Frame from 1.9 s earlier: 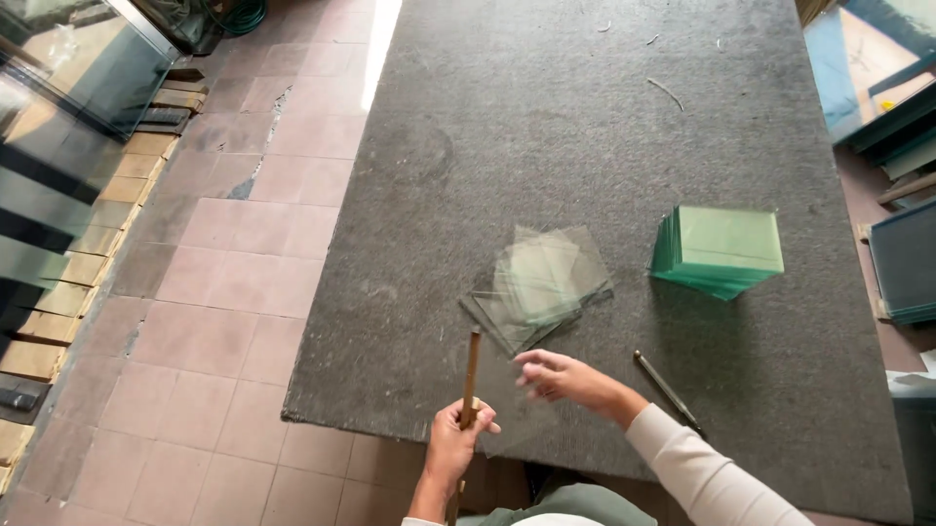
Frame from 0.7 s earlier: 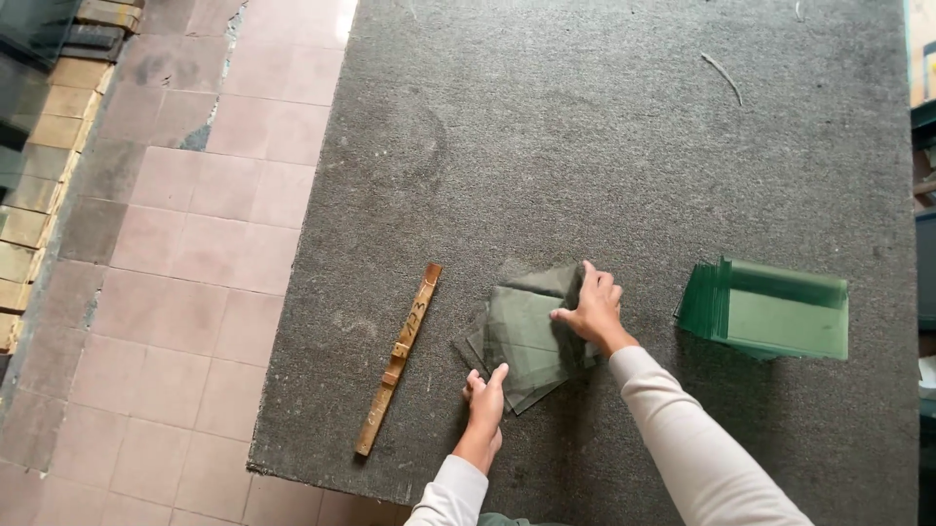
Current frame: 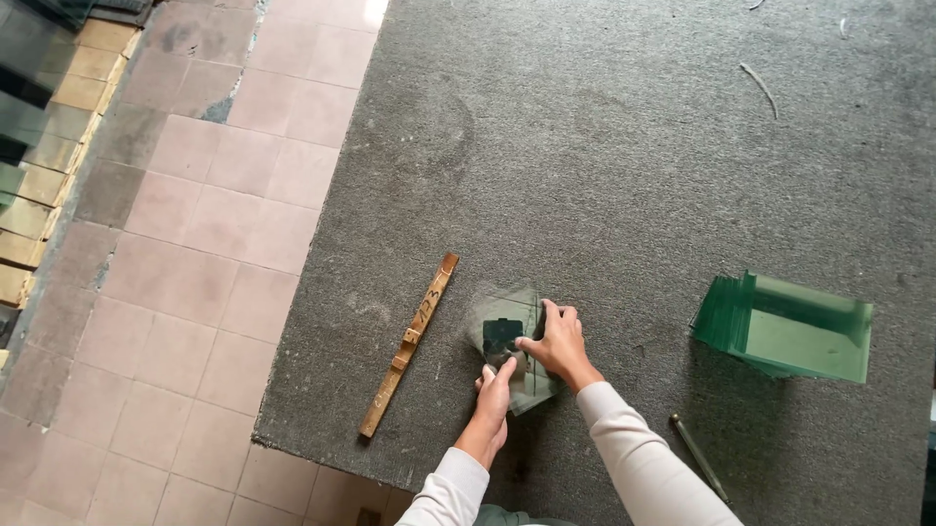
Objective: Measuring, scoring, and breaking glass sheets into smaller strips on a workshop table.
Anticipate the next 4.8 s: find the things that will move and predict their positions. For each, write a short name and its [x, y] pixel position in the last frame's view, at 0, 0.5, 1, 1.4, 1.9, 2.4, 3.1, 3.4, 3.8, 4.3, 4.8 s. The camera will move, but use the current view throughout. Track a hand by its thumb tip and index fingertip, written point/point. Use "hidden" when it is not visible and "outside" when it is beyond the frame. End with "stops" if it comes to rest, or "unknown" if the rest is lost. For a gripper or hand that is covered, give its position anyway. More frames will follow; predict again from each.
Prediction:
small stack of glass rectangles: [515, 345] [517, 346] [520, 349] [516, 349] [515, 354] [521, 365] [548, 390] [551, 392] [566, 376] outside [910, 521]
left hand: [511, 359]/[493, 363] [503, 355]/[496, 361] [518, 364]/[520, 356] [480, 372]/[459, 335] [480, 328]/[499, 313] [494, 349]/[511, 334] [500, 366]/[514, 340] [521, 393]/[511, 342] [513, 360]/[518, 348] [677, 508]/[671, 488] [808, 473]/[791, 447]
right hand: [516, 342]/[546, 301] [521, 339]/[536, 330] [541, 366]/[548, 342] [532, 383]/[542, 339] [526, 389]/[531, 343] [533, 386]/[537, 349] [632, 417]/[610, 385] [568, 417]/[580, 395] [581, 399]/[606, 393] outside outside/[925, 509]

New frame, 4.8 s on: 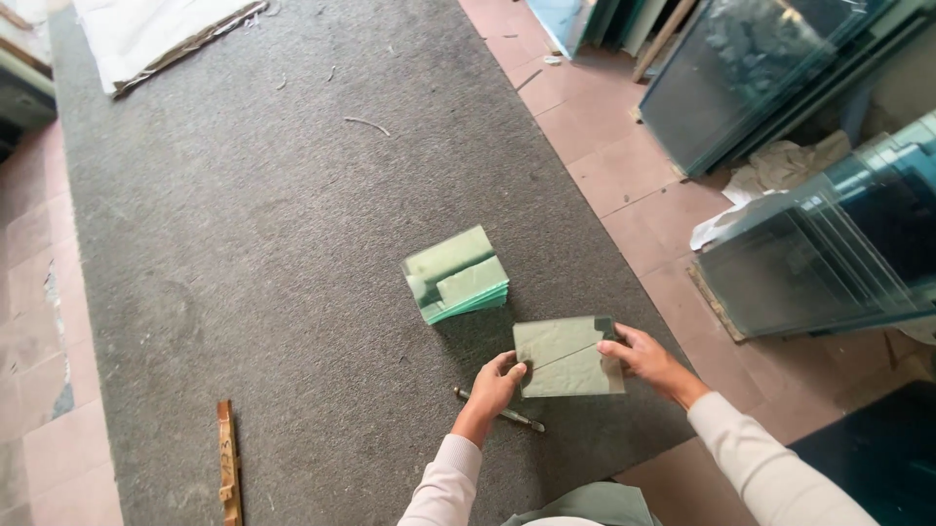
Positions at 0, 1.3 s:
small stack of glass rectangles: [569, 357] [482, 329]
left hand: [525, 367]/[519, 353] [379, 281]/[396, 292]
right hand: [605, 345]/[602, 331] [520, 225]/[515, 245]

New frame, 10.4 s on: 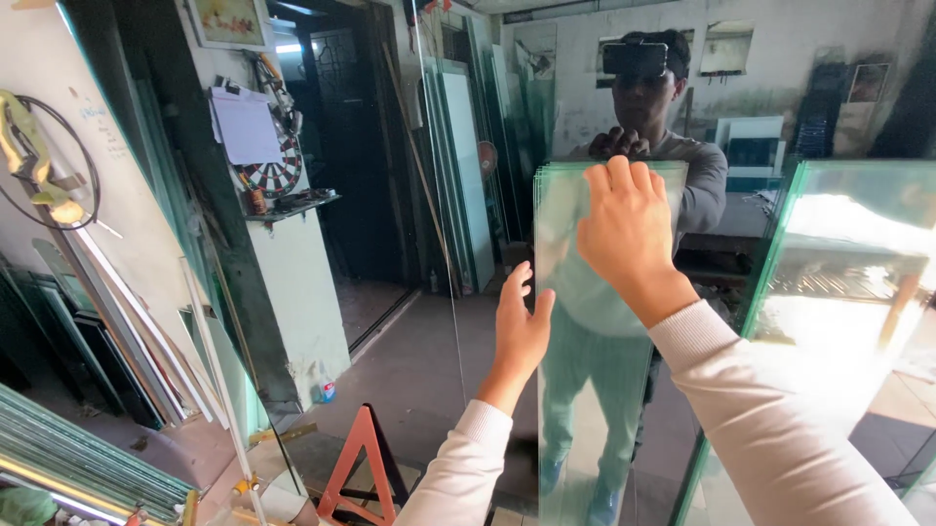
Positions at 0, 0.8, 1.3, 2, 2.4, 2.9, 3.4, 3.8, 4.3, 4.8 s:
long glass strip: [600, 351] [572, 406] [585, 507] [607, 410] [604, 424] [451, 510] hidden hidden hidden hidden
left hand: [546, 294]/[526, 266] [534, 415]/[545, 429] [533, 436]/[538, 441] [565, 377]/[558, 381] [569, 392]/[558, 408] [376, 513]/outside unknown
right hand: [602, 221]/[596, 182] [614, 422]/[644, 325] [683, 467]/[669, 452] [655, 446]/[646, 461] [659, 441]/[637, 461] [531, 484]/[522, 504] unknown

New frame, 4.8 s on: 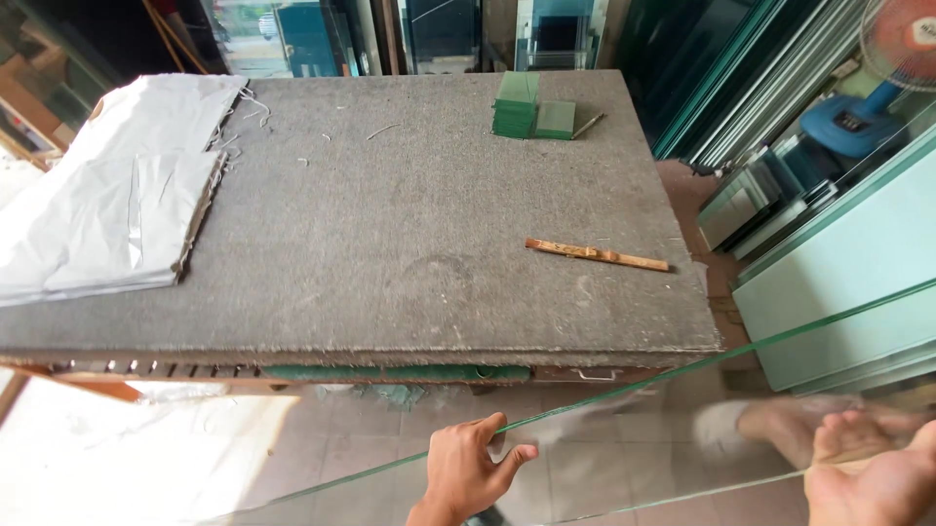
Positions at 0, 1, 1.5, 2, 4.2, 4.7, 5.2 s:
wooden measuring stick: [598, 254] [598, 254] [598, 254] [598, 254] [598, 254] [599, 258] [666, 234]
long glass strip: [643, 446] [519, 326] [500, 319] [497, 322] [482, 322] stops
left hand: [537, 446]/[485, 452] [451, 271]/[430, 261] [437, 273]/[420, 266] [440, 264]/[434, 262] [853, 341]/[863, 338] [688, 232]/[662, 237] [732, 207]/[723, 210]
right hand: outside/[869, 416] [611, 326]/[588, 320] [575, 301]/[583, 289] [593, 304]/[584, 296] unknown

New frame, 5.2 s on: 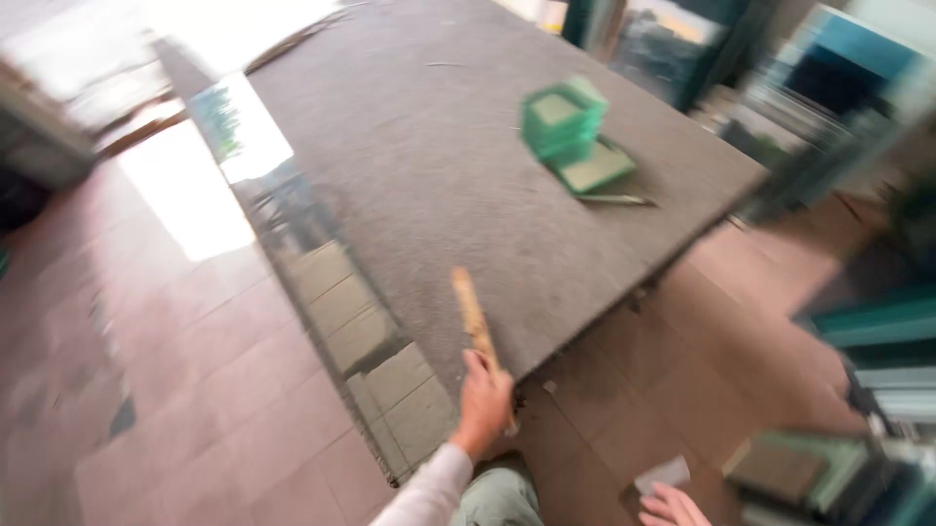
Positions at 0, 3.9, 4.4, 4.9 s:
wooden measuring stick: [481, 343] hidden hidden [522, 227]

